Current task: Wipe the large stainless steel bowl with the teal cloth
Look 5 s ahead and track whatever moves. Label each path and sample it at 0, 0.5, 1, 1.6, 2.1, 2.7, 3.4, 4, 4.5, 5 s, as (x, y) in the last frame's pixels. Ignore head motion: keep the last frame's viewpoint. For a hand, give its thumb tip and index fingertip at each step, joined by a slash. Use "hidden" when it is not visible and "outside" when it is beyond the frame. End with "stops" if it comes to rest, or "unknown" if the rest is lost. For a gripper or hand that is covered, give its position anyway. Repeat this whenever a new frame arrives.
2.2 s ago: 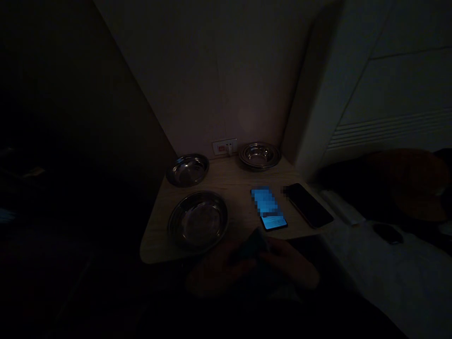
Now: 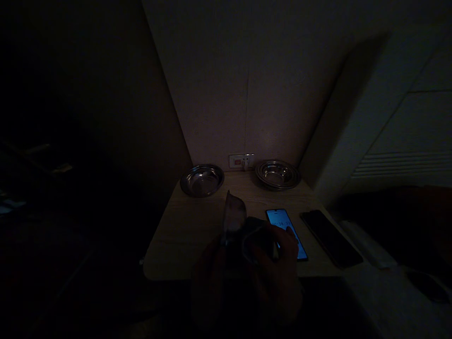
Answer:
large stainless steel bowl: (232, 224) (231, 224) (227, 219) (228, 217) (233, 215) (231, 216) (230, 214) (228, 216) (233, 215) (228, 216)
teal cloth: (254, 240) (242, 232) (231, 227) (241, 224) (241, 219) (235, 236) (233, 224) (233, 231) (236, 222) (234, 223)
left hand: (223, 242)/(224, 237) (218, 239)/(221, 233) (211, 234)/(218, 229) (214, 229)/(222, 225) (218, 228)/(222, 226) (218, 226)/(221, 227) (217, 231)/(218, 230) (215, 231)/(219, 230) (221, 233)/(224, 230) (214, 232)/(217, 229)
right hand: (254, 260)/(247, 243) (251, 245)/(246, 222) (233, 242)/(221, 222) (247, 242)/(239, 229) (244, 239)/(234, 221) (242, 236)/(243, 217) (240, 229)/(228, 214) (237, 231)/(225, 220) (237, 226)/(225, 213) (230, 223)/(218, 213)

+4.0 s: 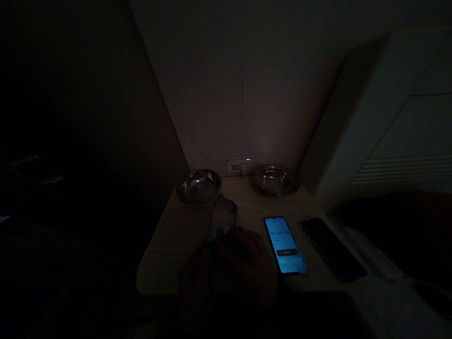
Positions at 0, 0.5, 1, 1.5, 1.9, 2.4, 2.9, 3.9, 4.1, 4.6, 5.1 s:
large stainless steel bowl: (222, 227) (227, 226) (222, 227) (220, 231) (220, 231) (223, 228) (223, 228) (220, 232) (218, 233) (218, 233) (215, 235)
teal cloth: (226, 245) (229, 235) (226, 237) (234, 241) (228, 248) (227, 237) (226, 231) (229, 251) (227, 251) (225, 242) (226, 245)
left hand: (208, 244)/(213, 241) (214, 247)/(219, 241) (206, 246)/(212, 240) (206, 240)/(216, 239) (206, 236)/(216, 235) (209, 244)/(217, 240) (211, 243)/(217, 240) (201, 247)/(208, 240) (203, 254)/(202, 249) (200, 253)/(204, 249) (194, 255)/(197, 249)
right hand: (231, 245)/(217, 233) (230, 240)/(218, 226) (223, 237)/(210, 227) (240, 238)/(230, 225) (234, 265)/(223, 251) (228, 244)/(218, 231) (231, 242)/(220, 231) (237, 269)/(225, 255) (235, 272)/(224, 256) (232, 259)/(222, 239) (235, 249)/(221, 233)

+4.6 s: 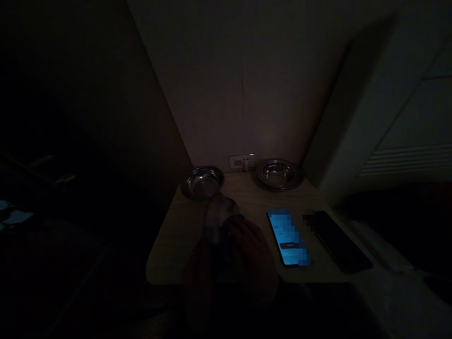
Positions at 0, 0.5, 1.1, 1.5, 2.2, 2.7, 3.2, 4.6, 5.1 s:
large stainless steel bowl: (222, 228) (219, 231) (223, 227) (225, 229) (225, 228) (229, 227) (232, 226) stops
teal cloth: (228, 236) (229, 239) (237, 227) (238, 237) (239, 226) (244, 238) (241, 233) stops
left hand: (204, 247)/(208, 243) (199, 250)/(202, 244) (207, 248)/(213, 242) (211, 248)/(217, 242) (213, 246)/(219, 240) unknown
right hand: (235, 252)/(225, 233) (238, 243)/(224, 227) (248, 234)/(232, 220) (245, 236)/(231, 224) (248, 225)/(234, 216) (252, 239)/(243, 224) (238, 257)/(227, 242) (242, 248)/(232, 234) (236, 244)/(225, 232)

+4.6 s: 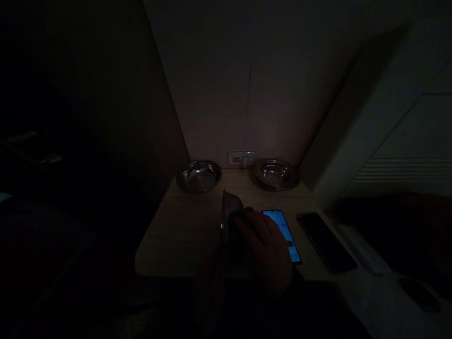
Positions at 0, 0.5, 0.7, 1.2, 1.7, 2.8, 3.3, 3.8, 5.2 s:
large stainless steel bowl: (230, 222) (230, 224) (231, 225) (227, 221) (225, 225) (220, 228) (221, 227) hidden (225, 226)
teal cloth: (237, 229) (235, 230) (237, 231) (230, 228) (232, 236) (227, 241) (227, 238) (229, 231) (228, 234)
left hand: (219, 253)/(221, 248) (218, 254)/(218, 250) (220, 255)/(223, 251) (215, 252)/(219, 246) (213, 258)/(217, 249) (208, 263)/(213, 253) (214, 262)/(215, 252) unknown
right hand: (239, 245)/(228, 230) (232, 241)/(222, 228) (232, 236)/(222, 224) (228, 236)/(219, 225) (226, 262)/(217, 248) (234, 262)/(224, 246) (231, 255)/(223, 238) (234, 245)/(225, 231) (232, 251)/(222, 239)

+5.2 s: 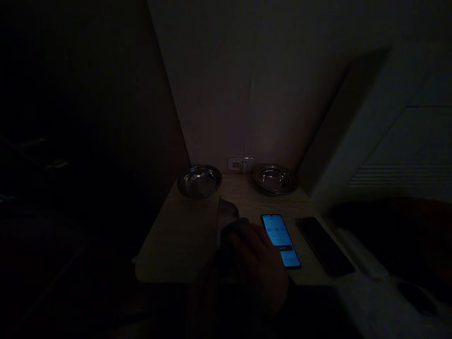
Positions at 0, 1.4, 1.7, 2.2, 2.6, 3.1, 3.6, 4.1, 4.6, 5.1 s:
large stainless steel bowl: (227, 227) (226, 234) (227, 232) (228, 229) (227, 225) (224, 225) (214, 231) (218, 229) (224, 225) (226, 227)
teal cloth: (231, 234) (234, 245) (235, 239) (235, 229) (231, 226) (225, 234) (224, 234) (225, 229) (224, 226) (233, 230)
left hand: (218, 263)/(215, 247) (220, 281)/(225, 266) (219, 274)/(226, 258) (218, 258)/(224, 250) (220, 256)/(223, 250) (216, 258)/(221, 253) (209, 268)/(208, 252) (208, 260)/(211, 246) (214, 257)/(218, 249) (213, 252)/(214, 244)
right hand: (235, 250)/(225, 239) (239, 277)/(228, 258) (237, 270)/(224, 254) (233, 250)/(220, 237) (232, 243)/(222, 229) (229, 227)/(219, 215) (225, 266)/(212, 250) (221, 249)/(211, 235) (227, 240)/(216, 225) (223, 250)/(212, 234)

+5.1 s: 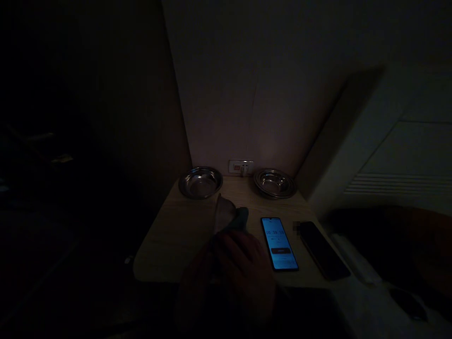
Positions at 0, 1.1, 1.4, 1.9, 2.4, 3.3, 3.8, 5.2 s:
large stainless steel bowl: (225, 226) (215, 230) (215, 230) (213, 230) (222, 228) (227, 227) (221, 228) (228, 222)
teal cloth: (233, 228) (231, 236) (231, 236) (222, 237) (230, 238) (236, 233) (230, 237) (241, 220)
left hand: (212, 251)/(212, 243) (206, 255)/(205, 243) (203, 247)/(204, 236) (197, 248)/(200, 241) (208, 254)/(209, 247) (209, 258)/(210, 252) (206, 253)/(206, 246) (210, 255)/(216, 249)
right hand: (223, 247)/(212, 231) (228, 272)/(222, 250) (227, 272)/(223, 249) (227, 251)/(221, 229) (237, 251)/(229, 230) (241, 246)/(230, 229) (238, 245)/(230, 227) (226, 249)/(215, 236)

